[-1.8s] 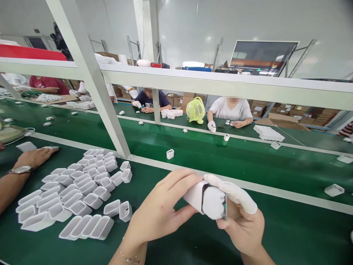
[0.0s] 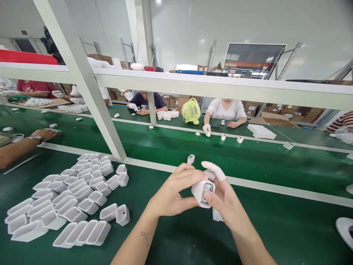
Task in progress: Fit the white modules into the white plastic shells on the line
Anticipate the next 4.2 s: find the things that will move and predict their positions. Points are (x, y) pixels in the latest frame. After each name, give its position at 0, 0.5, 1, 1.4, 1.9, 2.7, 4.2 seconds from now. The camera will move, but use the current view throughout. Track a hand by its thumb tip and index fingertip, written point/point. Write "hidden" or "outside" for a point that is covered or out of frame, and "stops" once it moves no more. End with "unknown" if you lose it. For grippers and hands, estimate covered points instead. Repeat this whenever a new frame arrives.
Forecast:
white plastic shell: (202, 193) (201, 194) (200, 207) (201, 214) (198, 210) (199, 197) (186, 158)
white module with circuit board: (207, 192) (204, 194) (204, 207) (205, 214) (203, 211) (198, 198) (186, 158)
left hand: (209, 203)/(214, 178) (206, 212)/(211, 180) (202, 219)/(214, 186) (204, 227)/(219, 195) (197, 221)/(216, 201) (198, 211)/(215, 194) (189, 160)/(187, 151)
right hand: (206, 191)/(202, 164) (206, 215)/(201, 197) (205, 210)/(192, 206) (213, 213)/(210, 208) (206, 218)/(199, 191) (205, 204)/(198, 198) outside

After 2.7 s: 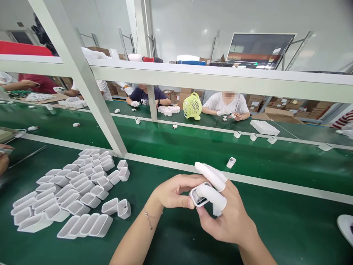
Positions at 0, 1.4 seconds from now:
white plastic shell: (200, 195) (187, 154)
white module with circuit board: (199, 196) (187, 155)
left hand: (199, 210)/(216, 193) (190, 156)/(188, 148)
right hand: (205, 202)/(199, 196) outside

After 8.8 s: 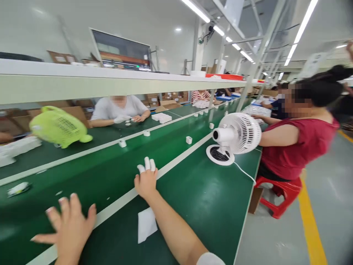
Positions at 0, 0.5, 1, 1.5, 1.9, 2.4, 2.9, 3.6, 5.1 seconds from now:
left hand: (89, 206)/(73, 195) (87, 208)/(78, 196) (92, 210)/(84, 197) (88, 210)/(78, 202) (90, 211)/(89, 209) (90, 214)/(92, 207) (92, 211)/(91, 207) (95, 211)/(95, 206) (85, 225)/(80, 218)
right hand: (135, 177)/(137, 167) (134, 180)/(135, 170) (121, 192)/(124, 174) (127, 188)/(131, 180) (126, 187)/(131, 180) (127, 189)/(131, 180) (126, 188)/(134, 182) (125, 191)/(131, 185) (123, 172)/(124, 167)

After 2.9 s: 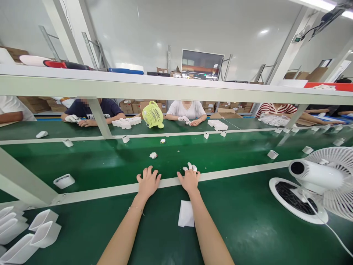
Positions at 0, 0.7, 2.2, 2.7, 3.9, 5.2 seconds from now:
white plastic shell: hidden hidden hidden hidden outside (156, 230)
white module with circuit board: (153, 155) (153, 155) (153, 155) (165, 153) hidden (155, 261)
left hand: (158, 174)/(157, 172) (159, 175)/(159, 172) (154, 180)/(152, 174) (155, 182)/(155, 175) outside (150, 228)/(157, 213)
right hand: (179, 172)/(184, 170) (178, 173)/(182, 171) (178, 158)/(179, 154) (181, 159)/(185, 156) (175, 222)/(174, 206) (173, 257)/(168, 235)

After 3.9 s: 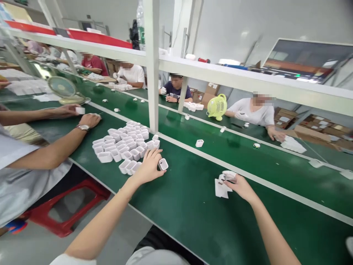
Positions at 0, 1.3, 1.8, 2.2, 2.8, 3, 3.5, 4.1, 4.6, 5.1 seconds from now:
white plastic shell: (163, 165) (241, 151) (240, 153) (242, 155) (239, 148) (236, 145) (234, 149) (231, 151) (235, 150) (230, 146)
white module with circuit board: (222, 178) (260, 146) (257, 146) (259, 143) (308, 95) (286, 108) (269, 117) (253, 125) (256, 130) (247, 128)
left hand: (163, 171)/(162, 164) (231, 158)/(243, 151) (233, 160)/(243, 151) (234, 161)/(244, 152) (232, 161)/(235, 155) (228, 161)/(230, 157) (224, 165)/(229, 162) (225, 166)/(229, 163) (224, 167)/(229, 163) (220, 162)/(225, 159)
right hand: (222, 180)/(220, 173) (242, 176)/(254, 158) (241, 175)/(251, 158) (237, 177)/(249, 155) (230, 157)/(229, 143) (233, 164)/(244, 145) (227, 165)/(225, 155) (226, 165)/(223, 156) (233, 167)/(228, 156) (228, 166)/(222, 153)

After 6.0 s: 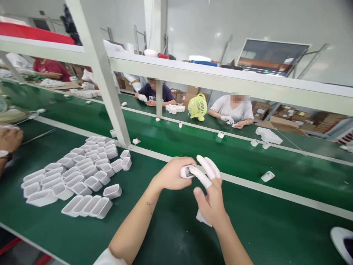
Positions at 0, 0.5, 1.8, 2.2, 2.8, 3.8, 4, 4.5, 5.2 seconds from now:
white plastic shell: (188, 172) (191, 148) (219, 157) stops
white module with circuit board: (188, 172) (192, 147) (221, 154) (221, 154) (221, 154) hidden hidden hidden hidden
white plastic shell: (126, 163) (126, 163) (126, 163) (126, 163) (126, 163) (126, 163) (126, 163) (126, 163) (155, 191)
white module with circuit board: (136, 141) (136, 141) (136, 141) (136, 141) (136, 141) (181, 154) (185, 155) (191, 156) (176, 200)
left hand: (191, 179)/(194, 173) (188, 150)/(185, 146) unknown
right hand: (198, 182)/(194, 166) (207, 166)/(208, 161) (207, 167)/(211, 164) (207, 167)/(212, 167) (209, 169)/(213, 167) (179, 155)/(184, 154) (182, 157)/(189, 156) (190, 158)/(195, 157) (174, 203)/(170, 187)

